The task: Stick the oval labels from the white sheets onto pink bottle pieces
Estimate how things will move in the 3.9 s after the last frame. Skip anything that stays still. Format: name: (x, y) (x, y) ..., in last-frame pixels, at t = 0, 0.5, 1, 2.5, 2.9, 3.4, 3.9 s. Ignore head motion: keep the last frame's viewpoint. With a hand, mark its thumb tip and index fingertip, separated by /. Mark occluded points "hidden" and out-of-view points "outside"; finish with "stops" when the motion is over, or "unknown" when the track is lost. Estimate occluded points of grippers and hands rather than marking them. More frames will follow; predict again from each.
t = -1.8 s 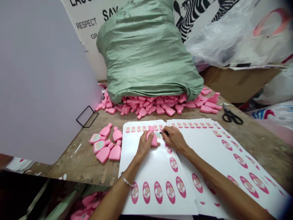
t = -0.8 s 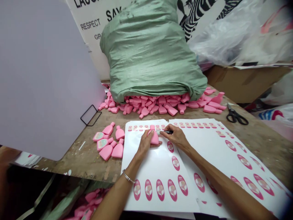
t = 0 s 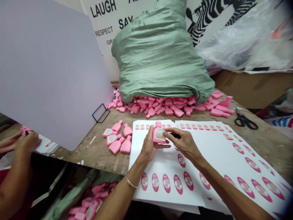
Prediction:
black tweezers: (174, 134) (175, 134) (173, 134) (176, 130) (175, 127) (171, 136) (177, 147)
pink bottle piece: (159, 134) (159, 134) (159, 133) (156, 136) (158, 141) (161, 142) (165, 144)
pale green label: (160, 134) (160, 133) (159, 133) (156, 136) (158, 141) (160, 142) hidden
left hand: (153, 125)/(164, 131) (158, 128)/(163, 129) (169, 140)/(163, 129) (163, 140)/(160, 130) (165, 145)/(164, 136) (166, 146)/(166, 137) (169, 148)/(170, 143)
right hand: (164, 133)/(163, 131) (164, 132)/(163, 131) (166, 132)/(165, 129) (165, 134)/(170, 124) (167, 129)/(166, 123) (165, 137)/(167, 138) (172, 148)/(174, 147)

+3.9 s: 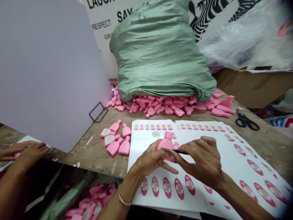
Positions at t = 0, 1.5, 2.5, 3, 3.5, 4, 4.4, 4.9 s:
black tweezers: (180, 152) hidden hidden (165, 131) (164, 132) (163, 131) (170, 129) (168, 138)
pink bottle piece: (166, 147) (164, 152) (115, 141) stops
pink bottle piece: hidden hidden (160, 137) (151, 137) (150, 136) (150, 136) (149, 135) (151, 138)
pale green label: hidden (164, 153) (114, 140) stops
left hand: (171, 152)/(171, 146) (169, 148)/(172, 148) (160, 129)/(166, 130) (155, 131)/(154, 133) (153, 130)/(154, 131) (153, 130)/(154, 131) (148, 127)/(152, 131) (142, 128)/(156, 133)
right hand: (174, 152)/(177, 151) (169, 129)/(168, 135) (179, 141)/(177, 149) (164, 131)/(164, 132) (163, 131)/(163, 133) (160, 132)/(162, 132) (163, 129)/(166, 130) (157, 136)/(156, 134)

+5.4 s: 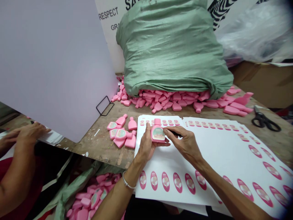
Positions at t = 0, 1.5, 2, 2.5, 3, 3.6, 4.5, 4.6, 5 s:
black tweezers: (174, 133) (178, 133) (178, 133) (182, 125) (184, 107) (174, 140) (263, 150) (274, 151) (229, 156)
pink bottle piece: (157, 133) (159, 133) (159, 133) (158, 135) (129, 131) (124, 135) stops
pink bottle piece: hidden hidden hidden hidden hidden (159, 136) (150, 145) (151, 147) (157, 159)
white label sheet: (169, 157) (169, 157) (169, 157) (169, 157) (169, 157) (169, 157) (227, 155) (233, 155) (237, 158)
left hand: (149, 123)/(164, 128) (150, 123)/(166, 129) (159, 130)/(164, 129) (165, 140)/(165, 134) (131, 136)/(129, 126) (159, 131)/(159, 131) (154, 141)/(155, 142) (156, 144)/(156, 146) (161, 155)/(161, 156)
right hand: (165, 131)/(163, 130) (167, 130)/(164, 129) (166, 130)/(164, 129) (167, 129)/(170, 118) (176, 110)/(182, 108) (168, 145)/(173, 135) unknown

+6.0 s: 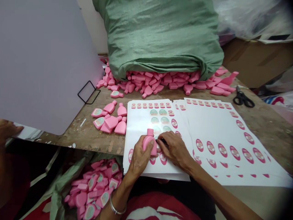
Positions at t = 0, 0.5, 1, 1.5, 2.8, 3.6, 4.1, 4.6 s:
black tweezers: (162, 141) (168, 137) (165, 137) (166, 137) (166, 142) (163, 132) (193, 91) (201, 102)
pink bottle piece: (150, 144) (150, 144) (150, 144) (150, 144) (150, 145) (154, 146) (123, 124) hidden
pale green label: (159, 141) (159, 141) (159, 141) (159, 141) (150, 147) (155, 147) hidden hidden
left hand: (155, 140)/(154, 138) (154, 140)/(154, 138) (154, 139)/(154, 138) (154, 139)/(154, 138) (141, 134)/(155, 136) (161, 152)/(161, 142) (123, 130)/(120, 119) (135, 122)/(128, 106)
right hand: (161, 139)/(161, 141) (164, 137)/(165, 138) (165, 137)/(165, 139) (162, 137)/(165, 138) (156, 141)/(153, 138) (153, 142)/(155, 125) (186, 88)/(191, 93) (192, 105)/(194, 107)

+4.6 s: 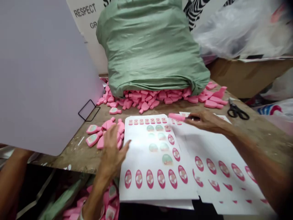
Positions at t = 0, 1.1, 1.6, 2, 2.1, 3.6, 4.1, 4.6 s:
black tweezers: (193, 118) (178, 156) (180, 153) (180, 155) (179, 156) (176, 165) (175, 167) (175, 167)
pink bottle piece: (177, 117) (161, 162) (161, 163) (160, 163) (160, 163) hidden hidden hidden
pale green label: (167, 160) (167, 160) (167, 160) (167, 160) (167, 160) (161, 163) (157, 164) (157, 164)
left hand: (130, 140)/(123, 125) (166, 158)/(166, 153) stops
right hand: (185, 120)/(188, 123) (174, 155)/(176, 156) (176, 153)/(177, 153) (176, 155)/(177, 156) (177, 156)/(179, 157) (166, 163)/(165, 159) (162, 165)/(161, 160) (162, 164)/(162, 159)

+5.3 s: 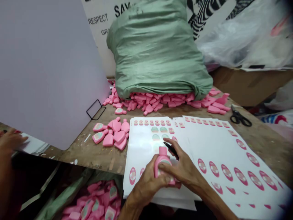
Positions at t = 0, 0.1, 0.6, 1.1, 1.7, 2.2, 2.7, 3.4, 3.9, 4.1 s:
black tweezers: (171, 149) (171, 147) (154, 112) (158, 106) (183, 145) (180, 146) (178, 148) (181, 152) (176, 151) (177, 143)
pink bottle piece: (163, 166) (162, 170) (128, 138) hidden hidden hidden hidden hidden hidden hidden
pink bottle piece: hidden hidden hidden (153, 115) (155, 146) (164, 148) (163, 147) (162, 148) (160, 148) (158, 148)
pale green label: (169, 147) (169, 147) (169, 147) (169, 147) (169, 147) (169, 147) (170, 147) (164, 150) (161, 149) (159, 148)
left hand: (173, 177)/(170, 159) (170, 180)/(169, 161) (131, 137)/(128, 132) (128, 131)/(118, 123) (157, 141)/(159, 143) (168, 142)/(168, 144) (167, 142)/(167, 144) (153, 139)/(167, 142) (158, 143)/(165, 142) (165, 152)/(164, 145)
right hand: (162, 161)/(165, 138) (161, 156)/(165, 137) (154, 114)/(151, 113) (150, 107)/(153, 108) (180, 143)/(181, 144) (176, 145)/(177, 147) (174, 147)/(177, 149) (171, 149)/(169, 146) (167, 149)/(166, 145) (167, 147)/(171, 139)

